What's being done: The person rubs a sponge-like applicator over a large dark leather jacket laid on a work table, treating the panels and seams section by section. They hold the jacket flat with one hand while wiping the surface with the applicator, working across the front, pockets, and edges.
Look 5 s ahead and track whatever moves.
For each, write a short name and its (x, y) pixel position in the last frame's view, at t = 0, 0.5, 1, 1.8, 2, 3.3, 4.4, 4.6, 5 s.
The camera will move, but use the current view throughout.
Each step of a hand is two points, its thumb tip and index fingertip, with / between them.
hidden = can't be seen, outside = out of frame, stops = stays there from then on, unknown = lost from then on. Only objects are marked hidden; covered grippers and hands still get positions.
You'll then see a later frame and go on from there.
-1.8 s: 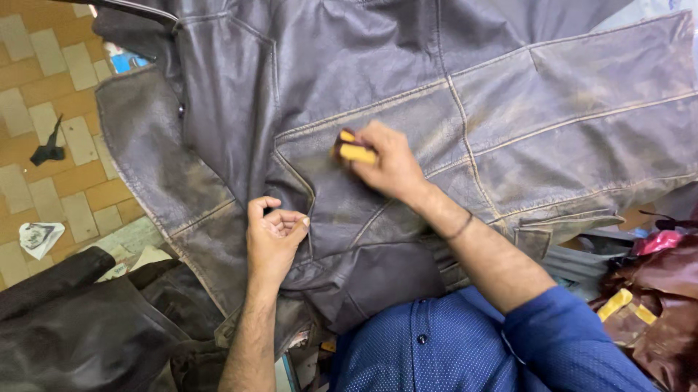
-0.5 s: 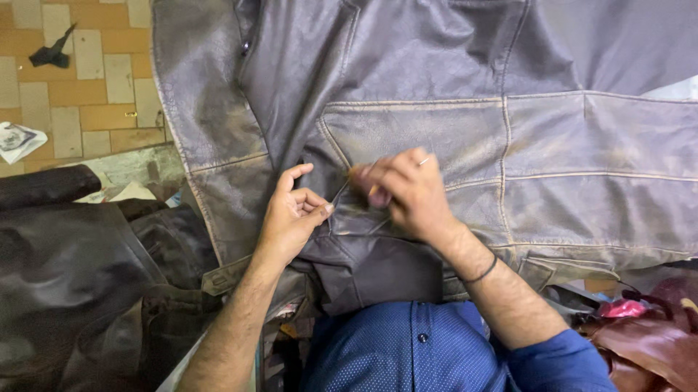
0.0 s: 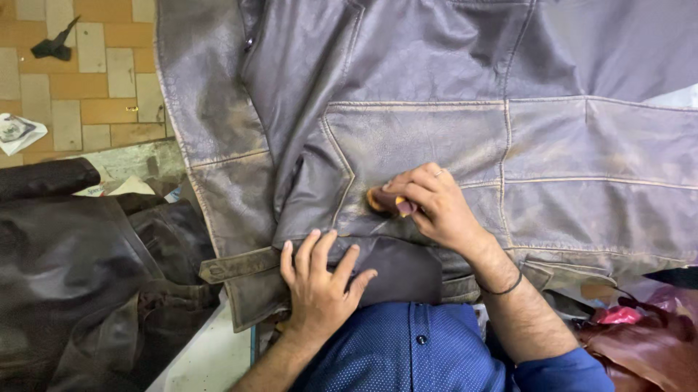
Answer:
yellow sponge with maroon abrasive pad: (388, 201) (358, 236) (385, 233) (403, 274) (388, 273) (370, 289) (419, 172) (460, 171) (477, 175)
large dark leather jacket with distressed seams: (447, 122) (447, 122) (447, 122) (449, 115) (447, 117) (452, 113) (459, 98) stops
left hand: (370, 272)/(354, 248) (359, 272)/(357, 258) (354, 273)/(357, 259) (334, 218)/(332, 199) (337, 216)/(333, 196) (356, 194)/(354, 172) (345, 162)/(356, 158) (336, 173)/(335, 157) (364, 268)/(344, 233)
right hand: (401, 204)/(392, 191) (376, 237)/(358, 226) (398, 233)/(384, 217) (408, 283)/(395, 263) (392, 283)/(380, 266) (378, 299)/(366, 281) (410, 170)/(417, 162) (454, 177)/(459, 155) (481, 175)/(477, 158)

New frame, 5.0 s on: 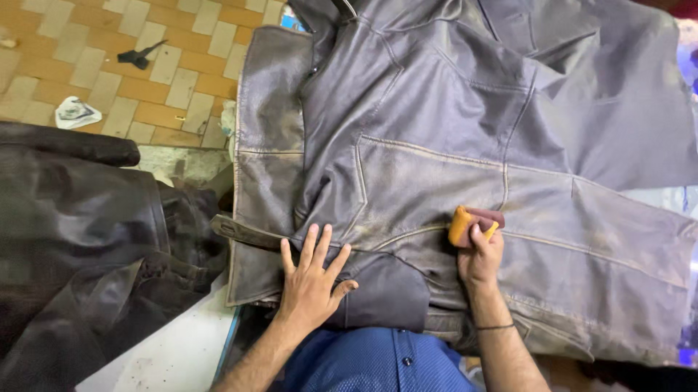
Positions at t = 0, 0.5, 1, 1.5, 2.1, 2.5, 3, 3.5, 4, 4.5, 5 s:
yellow sponge with maroon abrasive pad: (473, 226) (370, 221) (382, 180) (392, 129) (401, 214) (412, 151) (418, 176) (462, 193) (460, 172) (468, 162) (470, 172)
left hand: (357, 283)/(346, 247) (319, 236)/(296, 217) (320, 252)/(303, 240) (319, 250)/(297, 241) (334, 193)/(318, 195) (329, 194)/(315, 200) (329, 197)/(314, 205) (361, 153)/(350, 120) (344, 136)/(332, 97) (344, 147)/(356, 122) (380, 186)/(390, 135)
right hand: (477, 226)/(475, 212) (386, 222)/(367, 207) (392, 188)/(375, 172) (396, 134)/(387, 121) (414, 214)/(411, 193) (403, 166)/(406, 150) (413, 193)/(416, 181) (463, 198)/(476, 187) (443, 176)/(454, 165) (465, 169)/(460, 153) (474, 175)/(469, 164)

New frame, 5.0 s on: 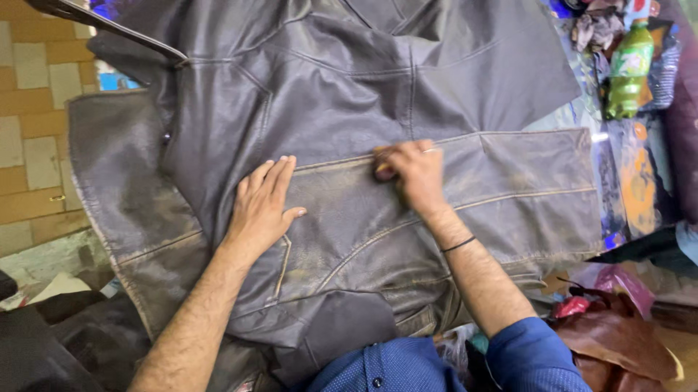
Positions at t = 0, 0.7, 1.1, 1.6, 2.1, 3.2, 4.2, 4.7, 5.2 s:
yellow sponge with maroon abrasive pad: (384, 166) (431, 164) (401, 180) (358, 201) (372, 233) (420, 215) (518, 183) (508, 177) (511, 172)
large dark leather jacket with distressed seams: (360, 147) (360, 147) (360, 147) (360, 147) (360, 147) (360, 147) (360, 147) (384, 139) (386, 137)
left hand: (303, 214)/(289, 160) (359, 232)/(342, 179) (356, 235)/(337, 181) (320, 255)/(300, 191) (306, 262)/(292, 188) (302, 268)/(301, 209) (321, 294)/(301, 282) (338, 310)/(334, 291) (388, 312)/(382, 292)
right hand: (388, 167)/(380, 159) (424, 173)/(417, 170) (411, 181)/(396, 169) (365, 201)/(356, 204) (370, 245)/(356, 231) (423, 217)/(416, 205) (515, 178)/(517, 169) (507, 174)/(511, 163) (509, 169)/(511, 159)

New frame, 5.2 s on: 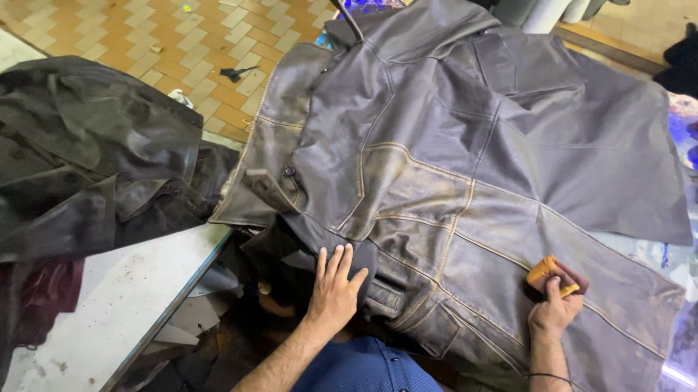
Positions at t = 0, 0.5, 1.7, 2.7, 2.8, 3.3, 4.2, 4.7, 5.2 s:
yellow sponge with maroon abrasive pad: (556, 279) (555, 281) (513, 335) (569, 341) (572, 346) (564, 360) (568, 360) (567, 354) (690, 235)
large dark leather jacket with distressed seams: (453, 174) (455, 177) (415, 190) (420, 196) (419, 198) (421, 188) (442, 184) (444, 177) (438, 166)
left hand: (356, 283)/(364, 266) (365, 290)/(364, 270) (248, 265)/(245, 248) (375, 194)/(378, 181) (412, 177)/(425, 169) (441, 172)/(468, 126) (493, 185)/(521, 169) (441, 216)/(454, 179) (484, 163)/(487, 150)
right hand: (555, 274)/(563, 267) (555, 277)/(561, 270) (509, 334)/(505, 325) (565, 339)/(561, 329) (568, 341)/(564, 331) (559, 357)/(557, 347) (570, 358)/(564, 347) (574, 351)/(579, 343) outside

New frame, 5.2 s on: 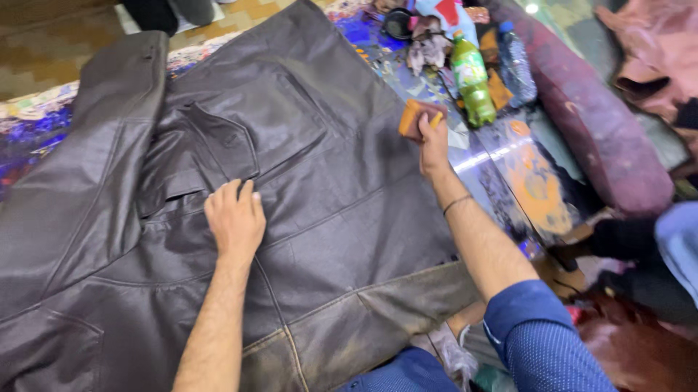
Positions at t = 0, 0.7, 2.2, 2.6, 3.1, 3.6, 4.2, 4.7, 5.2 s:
yellow sponge with maroon abrasive pad: (421, 120) (390, 92) (454, 180) (462, 191) (470, 191) (398, 241) (398, 229) (396, 228) (386, 226)
large dark leather jacket with distressed seams: (229, 234) (232, 233) (244, 251) (246, 239) (243, 249) (242, 256) (245, 253) (254, 242) (266, 226)
left hand: (259, 195)/(250, 181) (242, 217)/(235, 190) (315, 292)/(309, 265) (310, 280)/(296, 246) (387, 323)/(363, 271) (379, 328)/(357, 301) (356, 340)/(365, 320) (363, 351)/(368, 333) (372, 344)/(363, 332)
right hand: (421, 103)/(416, 95) (387, 80)/(386, 68) (456, 170)/(448, 161) (466, 180)/(456, 170) (479, 190)/(471, 179) (402, 237)/(391, 229) (400, 222)/(389, 213) (399, 222)/(388, 211) (392, 218)/(383, 208)

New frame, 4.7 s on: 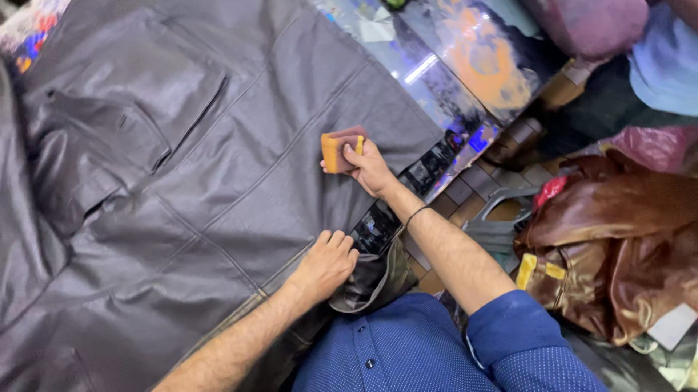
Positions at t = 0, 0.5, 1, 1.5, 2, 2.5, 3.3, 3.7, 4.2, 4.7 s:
yellow sponge with maroon abrasive pad: (342, 150) (331, 151) (337, 151) (339, 151) (352, 149) (376, 224) (372, 236) (362, 250) (412, 197) (444, 158)
large dark leather jacket with distressed seams: (196, 212) (202, 192) (196, 202) (185, 219) (192, 231) (211, 222) stops
left hand: (346, 276)/(347, 259) (355, 266)/(345, 258) (340, 280)/(345, 266) (365, 264)/(350, 264) (341, 265)/(326, 251) (349, 259)/(341, 253) (361, 266)/(355, 257) (362, 267)/(358, 258) (360, 270)/(356, 262) (358, 274)/(353, 266)
right hand: (342, 142)/(330, 134) (333, 140)/(322, 133) (339, 143)/(326, 135) (341, 142)/(329, 138) (354, 138)/(336, 140) (381, 226)/(375, 207) (369, 239)/(362, 231) (370, 246)/(357, 236) (410, 202)/(405, 189) (432, 170)/(421, 159)

